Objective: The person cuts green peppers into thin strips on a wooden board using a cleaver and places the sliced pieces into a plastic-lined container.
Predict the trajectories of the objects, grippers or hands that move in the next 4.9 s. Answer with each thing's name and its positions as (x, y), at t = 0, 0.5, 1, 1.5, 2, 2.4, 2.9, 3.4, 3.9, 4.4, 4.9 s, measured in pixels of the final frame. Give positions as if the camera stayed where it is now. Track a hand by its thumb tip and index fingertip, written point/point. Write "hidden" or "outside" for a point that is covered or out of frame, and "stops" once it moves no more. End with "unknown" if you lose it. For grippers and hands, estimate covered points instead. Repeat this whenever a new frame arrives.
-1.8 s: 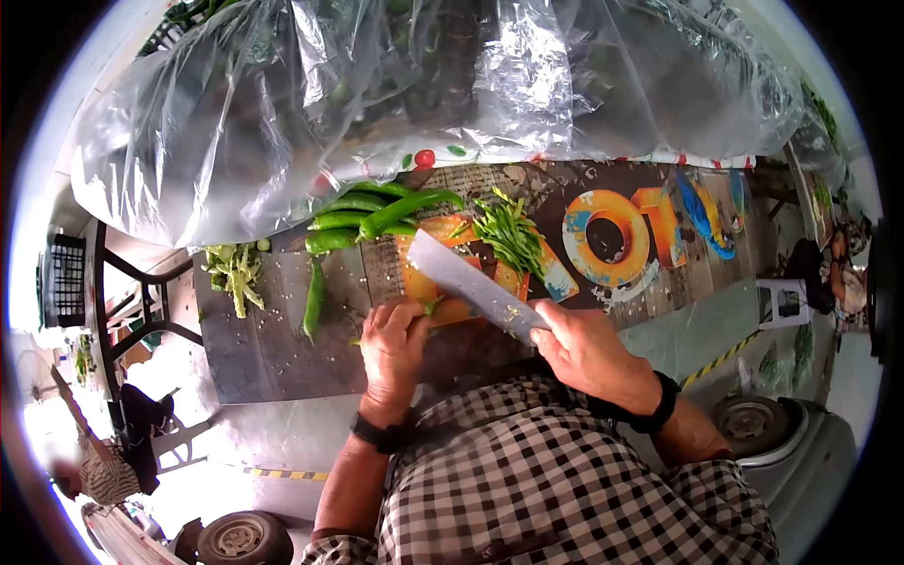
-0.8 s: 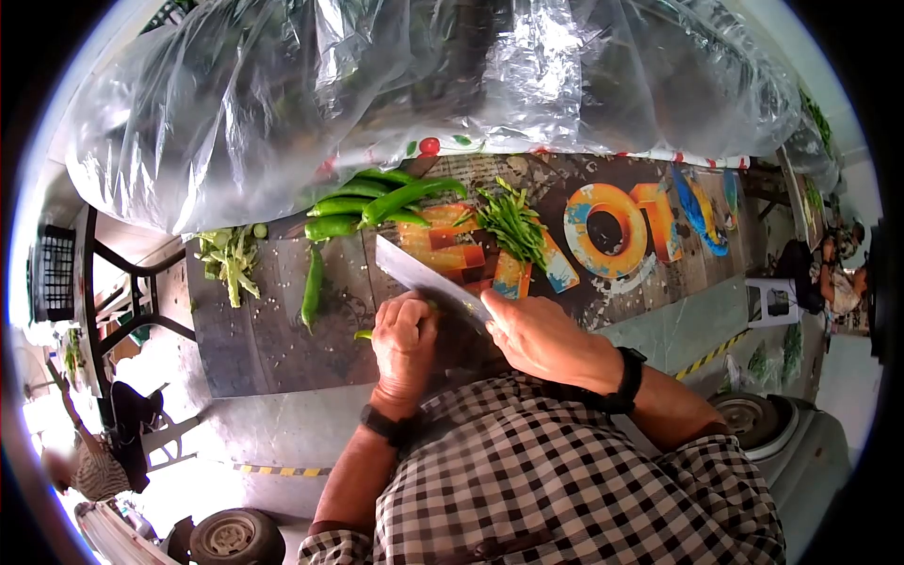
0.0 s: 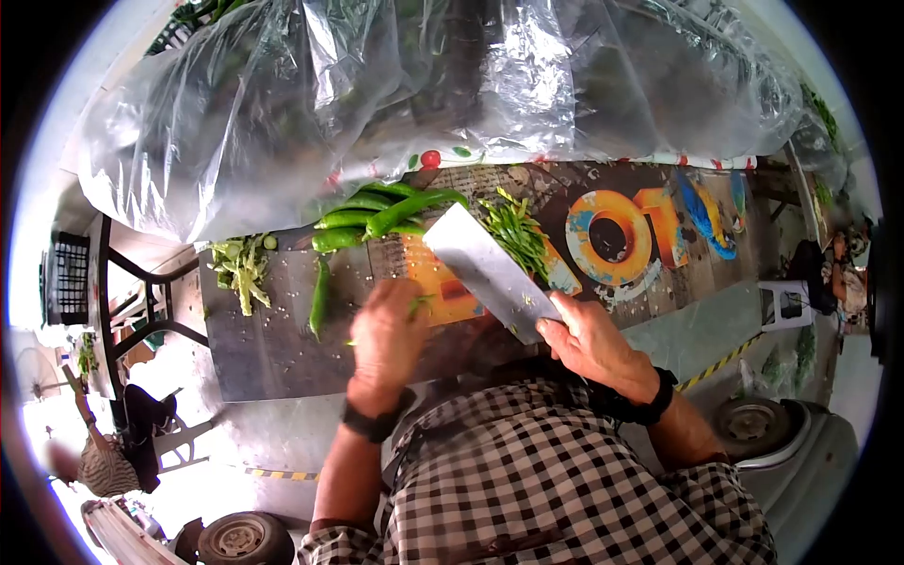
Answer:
steel cleaver with red handle: (493, 274) (451, 317) (498, 271) (485, 284) (476, 287) (487, 285) (494, 285) (481, 279) (479, 286) (470, 296) (460, 296)
green pepper: (386, 323) (397, 314) (409, 305) (396, 315) (412, 311) (403, 309) (403, 309) (419, 315) (432, 314) stops
small pepper stem end: (420, 301) (287, 313) (289, 248) stops
left hand: (419, 308)/(417, 295) (294, 313)/(292, 290) (446, 313)/(452, 292) (417, 327)/(418, 311) (422, 320)/(420, 302) (405, 316)/(403, 297) (393, 304)/(393, 282) (406, 306)/(397, 298) (408, 301)/(408, 299) stops
right hand: (540, 325)/(547, 314) (499, 351)/(498, 332) (542, 314)/(547, 303) (532, 319)/(541, 308) (527, 324)/(531, 309) (534, 325)/(536, 320) (541, 328)/(537, 317) (532, 329)/(511, 299) (535, 335)/(509, 273) (529, 335)/(506, 293) (516, 329)/(499, 289)

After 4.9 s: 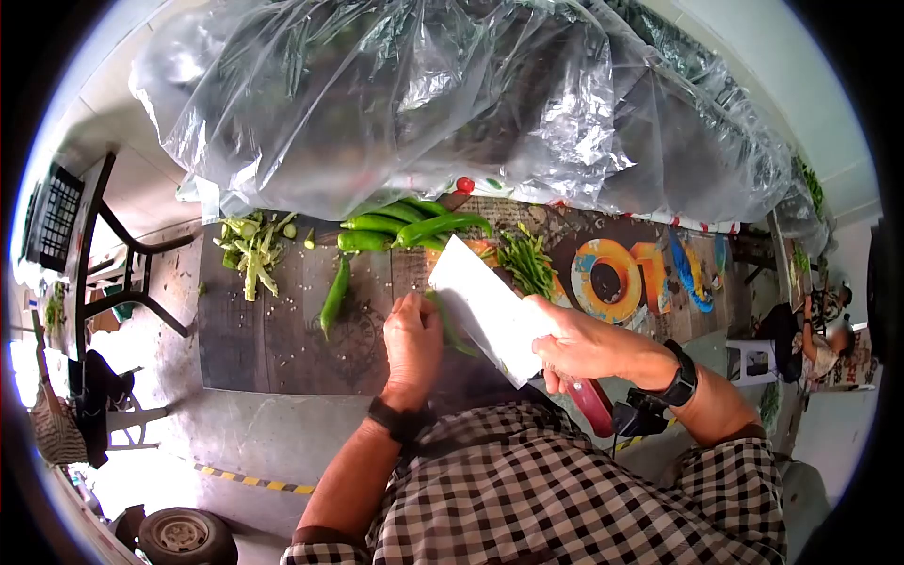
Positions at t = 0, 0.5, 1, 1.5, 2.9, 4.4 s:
steel cleaver with red handle: (489, 311) (487, 315) (485, 319) (489, 326) (499, 345) (517, 383)
left hand: (428, 312)/(427, 312) (431, 311)/(430, 313) (431, 313)/(430, 313) (430, 313)/(429, 314) (440, 329)/(436, 324) (435, 328)/(433, 328)
right hand: (539, 344)/(521, 310) (535, 347)/(520, 324) (535, 352)/(525, 335) (531, 358)/(529, 337) (545, 376)/(539, 325) (561, 420)/(561, 402)

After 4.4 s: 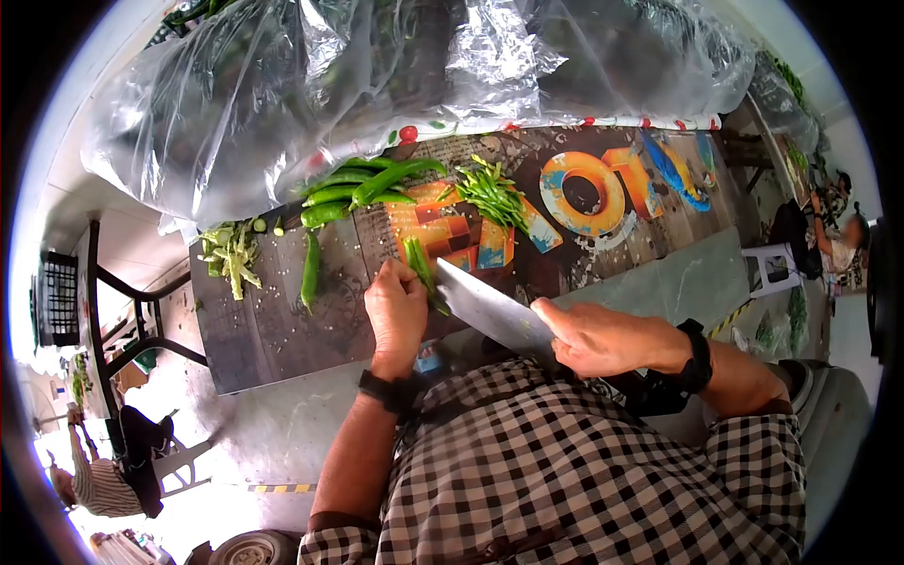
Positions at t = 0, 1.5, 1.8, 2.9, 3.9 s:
steel cleaver with red handle: (497, 311) (484, 266) (476, 269) (474, 273) (464, 266)
left hand: (410, 278)/(407, 278) (415, 269)/(399, 247) (411, 269)/(397, 247) stops
right hand: (555, 342)/(550, 322) (539, 297)/(519, 277) (531, 300)/(512, 284) (529, 317)/(524, 292) (516, 311)/(509, 277)

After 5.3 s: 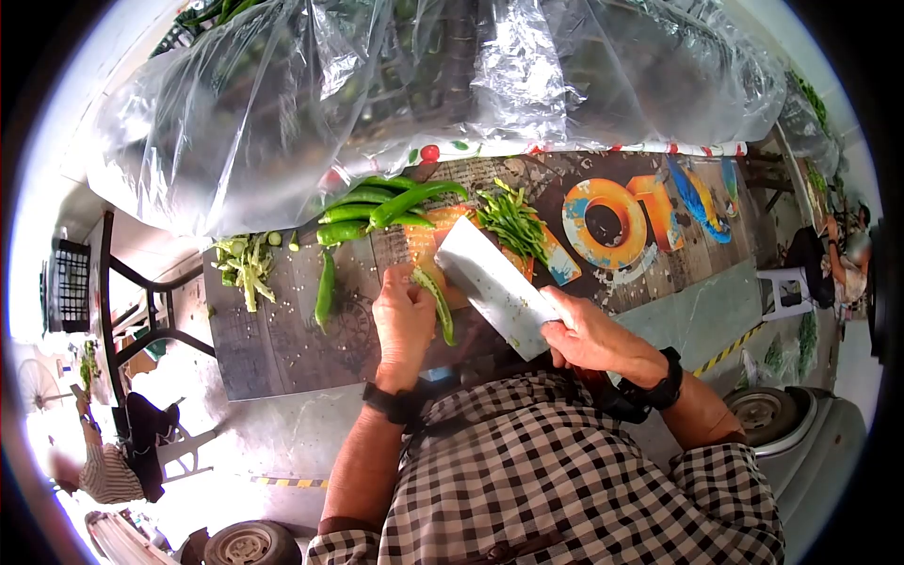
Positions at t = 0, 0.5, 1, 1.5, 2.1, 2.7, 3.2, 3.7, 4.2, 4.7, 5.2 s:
steel cleaver with red handle: (499, 288) (519, 288) (604, 277) (605, 239) (576, 224) (567, 219) (555, 227) (546, 239) (561, 250) (586, 244) (670, 227)
bunch of green pepper strips: (513, 222) (513, 222) (513, 222) (513, 222) (519, 221) (523, 224) (514, 225) (522, 223) (543, 225) (569, 217) (649, 174)
left hand: (422, 290)/(414, 272) (406, 283)/(406, 269) (496, 267)/(498, 262) (480, 240)/(479, 202) (491, 214)/(489, 180) (496, 218)/(506, 190) (505, 251)/(484, 189) (514, 233)/(503, 186) (512, 212)/(528, 194) (492, 217)/(503, 210) (476, 258)/(486, 254)
right hand: (547, 328)/(530, 307) (573, 334)/(557, 321) (644, 328)/(622, 304) (639, 285)/(623, 271) (610, 263)/(595, 254) (602, 250)/(590, 248) (589, 258)/(573, 248) (575, 273)/(558, 265) (595, 287)/(572, 263) (625, 296)/(598, 276) (710, 294)/(681, 262)

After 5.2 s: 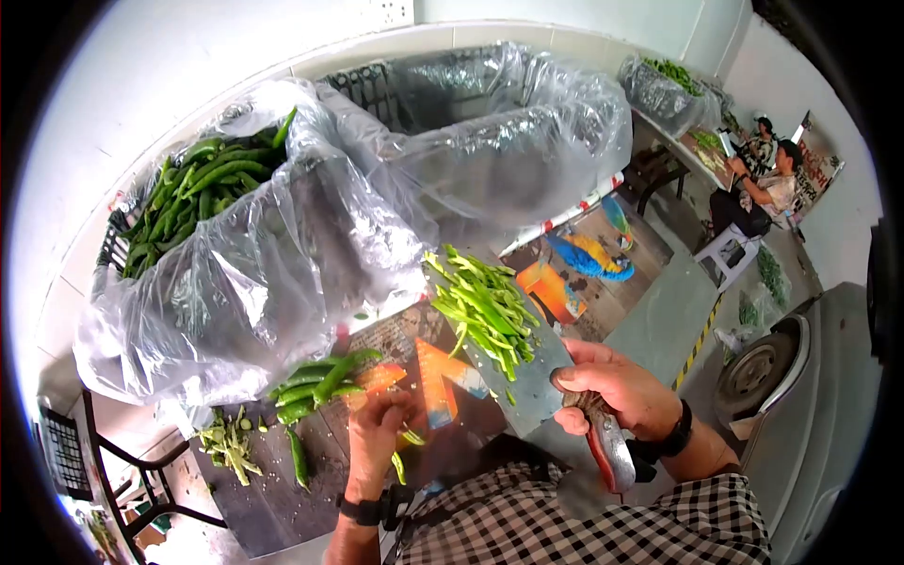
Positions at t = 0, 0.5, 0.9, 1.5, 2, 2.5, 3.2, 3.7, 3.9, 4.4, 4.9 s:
steel cleaver with red handle: (508, 346) (445, 109) (459, 62) (467, 54) (469, 332) (443, 394) (449, 417) (451, 418) (447, 417) stops
green pepper half: (395, 459) (395, 459) (395, 459) (395, 459) (395, 459) (375, 434) (399, 450) stops
green pepper half: (410, 435) (410, 435) (410, 435) (410, 435) (410, 435) (410, 435) (404, 425) (403, 421) (402, 422) (400, 420) (396, 416)
bunch of green pepper strips: (483, 309) (411, 73) (425, 63) hidden hidden hidden hidden hidden hidden hidden hidden
left hand: (398, 406)/(406, 401) (374, 441)/(379, 434) (355, 449)/(362, 443) (354, 434)/(357, 426) (385, 455)/(374, 448) (395, 438)/(389, 431) (389, 410)/(376, 396) (382, 408)/(378, 405) stops
right hand: (561, 379)/(532, 364) (529, 130)/(507, 140) (479, 60)/(478, 64) (515, 72)/(509, 57) (517, 356)/(503, 343) (495, 408)/(479, 399) (498, 436)/(482, 424) (497, 434)/(483, 426) (492, 434)/(478, 424) (490, 433)/(474, 426) (487, 427)/(469, 418)

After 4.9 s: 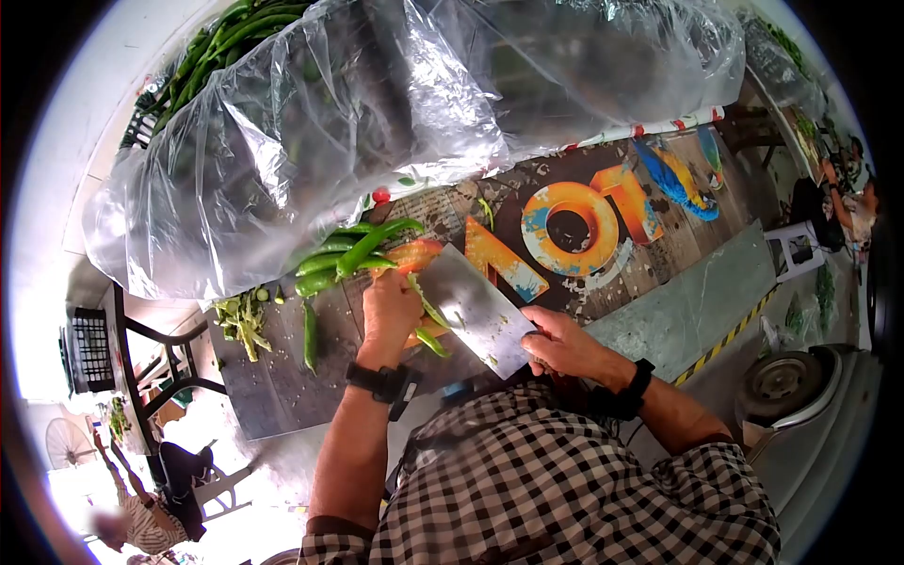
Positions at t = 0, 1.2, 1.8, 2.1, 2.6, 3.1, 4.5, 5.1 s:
steel cleaver with red handle: (476, 312) (480, 317) (480, 315) (478, 314) (477, 315) (464, 328) (440, 321) (436, 325)
green pepper half: (427, 338) (427, 338) (427, 338) (427, 338) (427, 338) (410, 339) stops
green pepper half: (427, 304) (431, 317) (435, 322) (428, 309) (428, 309) hidden hidden hidden
pale pepper core: hidden (417, 284) (423, 302) (341, 340) (253, 335) stops
left hand: (407, 288)/(411, 294) (418, 292)/(413, 300) (418, 304)/(417, 304) (326, 328)/(327, 319) (245, 339)/(241, 330) (389, 341)/(382, 325) (391, 331)/(377, 307) (386, 332)/(375, 308)
right hand: (525, 341)/(508, 324) (532, 343)/(512, 329) (529, 340)/(518, 315) (529, 342)/(523, 318) (528, 347)/(516, 322) (520, 360)/(506, 335) (491, 345)/(477, 331) (484, 343)/(472, 337)

